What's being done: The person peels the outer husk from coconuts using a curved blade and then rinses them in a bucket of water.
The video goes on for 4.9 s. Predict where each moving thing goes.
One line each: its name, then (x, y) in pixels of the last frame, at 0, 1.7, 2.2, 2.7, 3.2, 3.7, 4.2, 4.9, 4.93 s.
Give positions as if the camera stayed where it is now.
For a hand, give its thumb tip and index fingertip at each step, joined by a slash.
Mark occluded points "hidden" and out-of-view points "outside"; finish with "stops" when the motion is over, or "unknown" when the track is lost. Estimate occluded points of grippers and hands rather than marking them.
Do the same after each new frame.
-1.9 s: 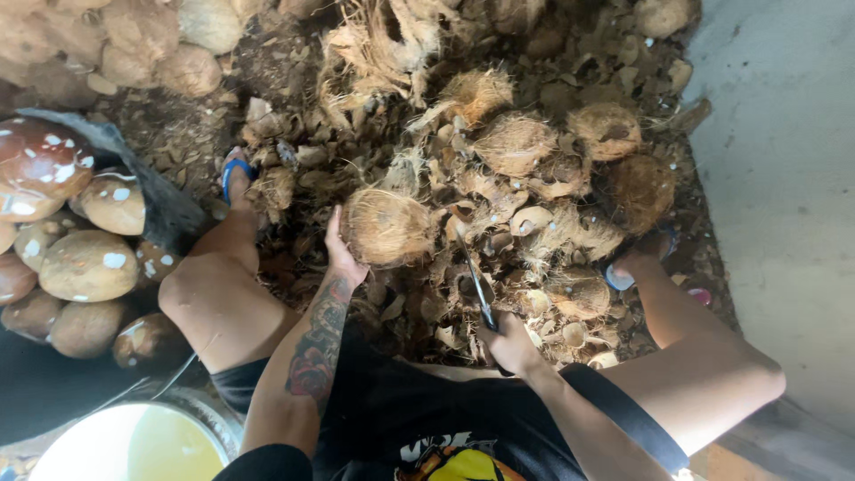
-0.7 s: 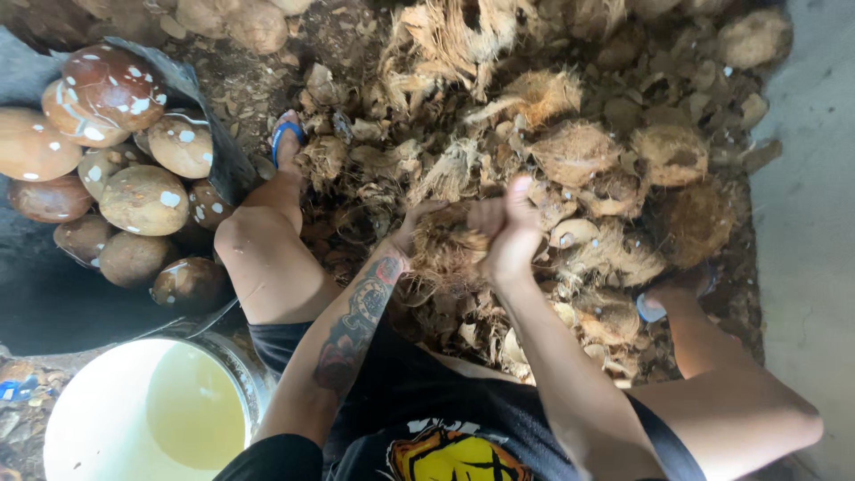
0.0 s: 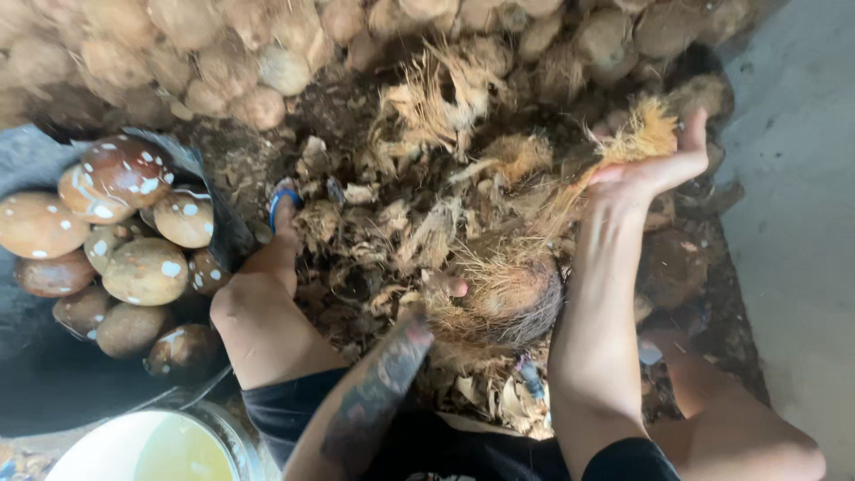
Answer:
brown coconut with dark patch: (508, 299) (481, 308) (471, 289) (458, 309) (445, 280) (425, 254) (405, 245) (389, 250) (390, 250)
bunch of golden-brown husk fibre: (631, 147) hidden (519, 286) (737, 203) (526, 245) outside hidden hidden hidden
pale frayed husk piece: hidden hidden hidden hidden hidden hidden (472, 47) (492, 28) (489, 24)
left hand: (454, 249)/(463, 279) (479, 248)/(519, 248) (466, 236)/(493, 265) (428, 316)/(438, 279) (423, 248)/(447, 260) (386, 242)/(416, 238) (364, 239)/(392, 229) (347, 249)/(367, 232) (348, 249)/(368, 233)

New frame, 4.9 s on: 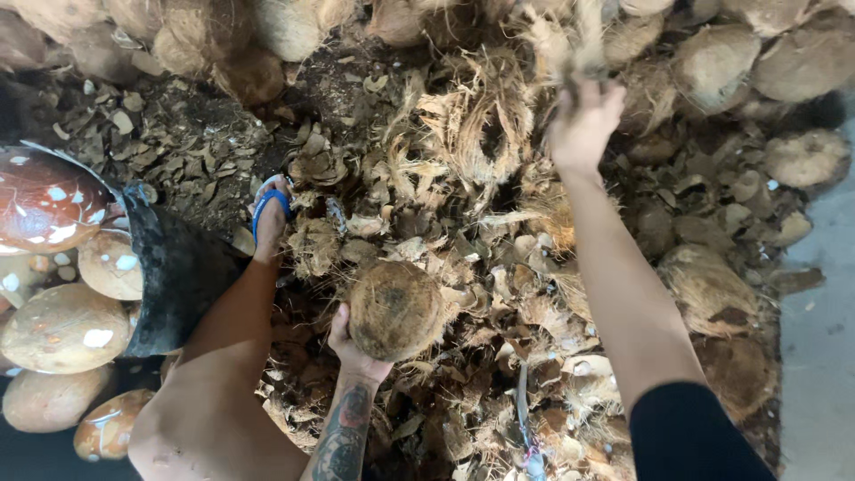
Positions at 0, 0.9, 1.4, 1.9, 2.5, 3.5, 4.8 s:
brown coconut with dark patch: (394, 310) (422, 334) (422, 359) (427, 366) (429, 369) stops
curved blade: (522, 408) (511, 381) (552, 464) outside (487, 446) (488, 445) outside
pale frayed husk piece: (574, 43) (531, 99) (531, 99) hidden hidden hidden hidden
left hand: (343, 305)/(371, 283) (372, 304)/(413, 290) (374, 321)/(410, 311) (400, 337)/(425, 331) (403, 341)/(427, 334) (404, 340)/(426, 333) (421, 346)/(432, 338)
right hand: (560, 98)/(589, 85) (503, 431)/(520, 395) outside/(528, 479) outside outside outside outside

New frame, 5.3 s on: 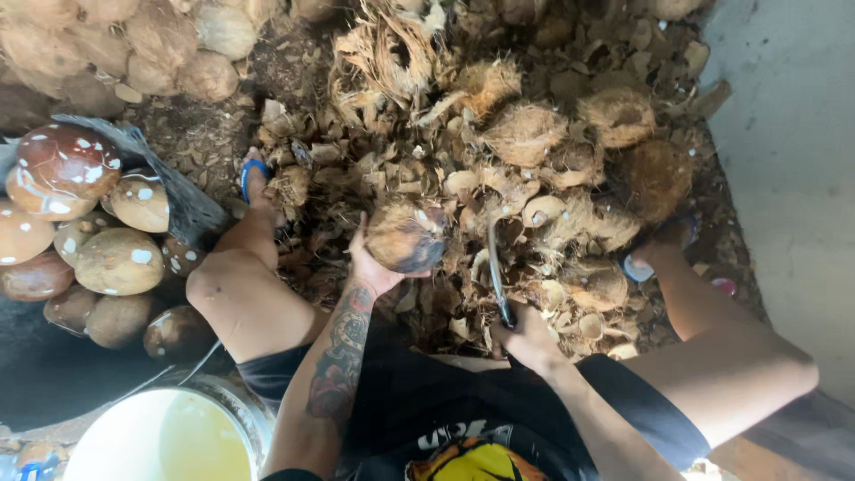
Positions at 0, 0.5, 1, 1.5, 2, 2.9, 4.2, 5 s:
curved blade: (497, 274) (456, 265) (607, 397) (630, 246) (500, 270) (464, 282) (463, 278) (484, 283)
left hand: (365, 212)/(405, 213) (380, 221)/(399, 222) (378, 226)/(401, 227) (379, 218)/(405, 221) (373, 216)/(402, 220) (374, 225)/(395, 226) (373, 219)/(400, 217) (368, 208)/(388, 208)
right hand: (488, 330)/(491, 337) (462, 329)/(468, 330) (482, 329)/(490, 322) (509, 308)/(512, 325) (473, 351)/(476, 356) (467, 337)/(473, 353) (476, 344)/(484, 357) (489, 335)/(491, 353)

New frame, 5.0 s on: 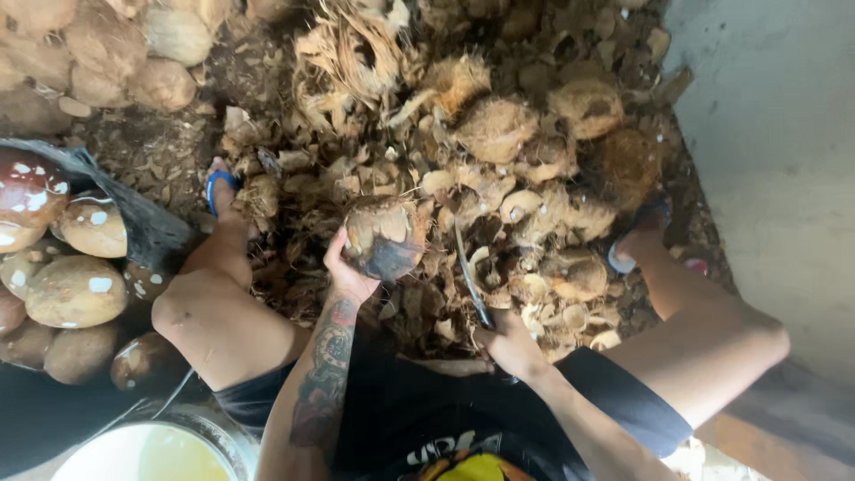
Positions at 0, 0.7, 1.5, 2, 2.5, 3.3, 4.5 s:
brown coconut with dark patch: (385, 238) (396, 240) (393, 238) (387, 249) (385, 253) (383, 255) (396, 251)
curved blade: (470, 281) (526, 277) (492, 287) (698, 359) (642, 329) (486, 302) (452, 276)
left hand: (348, 211)/(368, 208) (360, 221)/(381, 218) (360, 215)/(389, 220) (352, 225)/(382, 226) (342, 214)/(381, 215) (346, 220)/(381, 223) (358, 220)/(390, 221)
right hand: (478, 333)/(481, 351) (490, 335)/(491, 339) (475, 324)/(475, 328) (482, 330)/(496, 336) (500, 337)/(510, 348) (478, 336)/(479, 345) (457, 330)/(459, 335)

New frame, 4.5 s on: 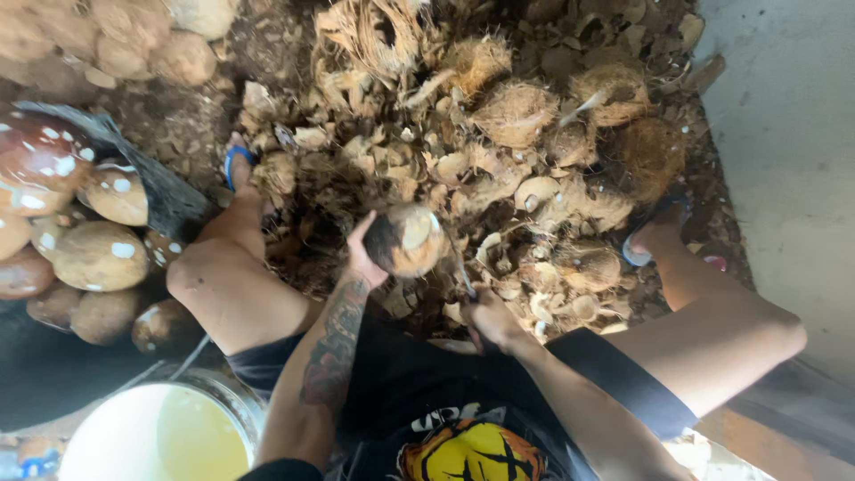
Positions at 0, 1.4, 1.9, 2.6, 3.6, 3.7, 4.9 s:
curved blade: (461, 267) (550, 272) (492, 273) (625, 411) (541, 262) (626, 408) (734, 410)
left hand: (369, 209)/(401, 211) (361, 213)/(390, 213) (357, 210)/(384, 208) (377, 219)/(397, 223) (371, 205)/(393, 209) stops
right hand: (464, 321)/(466, 325) (484, 315)/(487, 321) (474, 304)/(479, 304) (482, 327)/(489, 327) (481, 308)/(487, 317) (477, 321)/(488, 327) (499, 343)/(510, 363)

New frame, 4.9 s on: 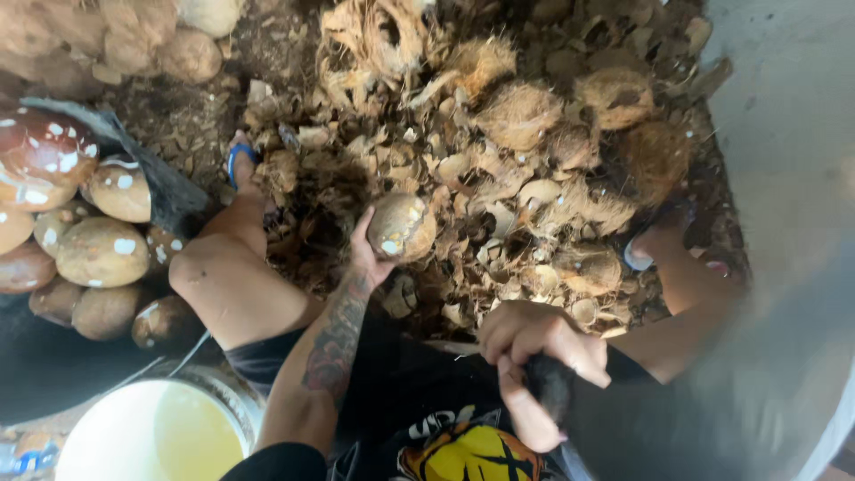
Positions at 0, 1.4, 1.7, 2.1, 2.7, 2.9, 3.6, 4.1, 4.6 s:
brown coconut with dark patch: (401, 227) (404, 229) (402, 231) (384, 232) (390, 226) (397, 225) (396, 229) (392, 217) (390, 219)
curved blade: (735, 414) (462, 279) (538, 240) (459, 270) (473, 258) (609, 274) (544, 289) (642, 311) (521, 216)
left hand: (370, 204)/(397, 204) (370, 198)/(393, 200) (368, 204)/(396, 207) (339, 196)/(375, 195) (336, 199)/(382, 191) (362, 200)/(391, 200) (364, 204)/(384, 209) (363, 200)/(383, 203) (353, 193)/(376, 193)
right hand: (499, 340)/(510, 360) (453, 318)/(459, 339) (477, 317)/(478, 332) (468, 321)/(475, 335) (477, 304)/(482, 315) (476, 285)/(482, 295) (454, 318)/(458, 316) (464, 307)/(474, 314) (473, 291)/(480, 310)

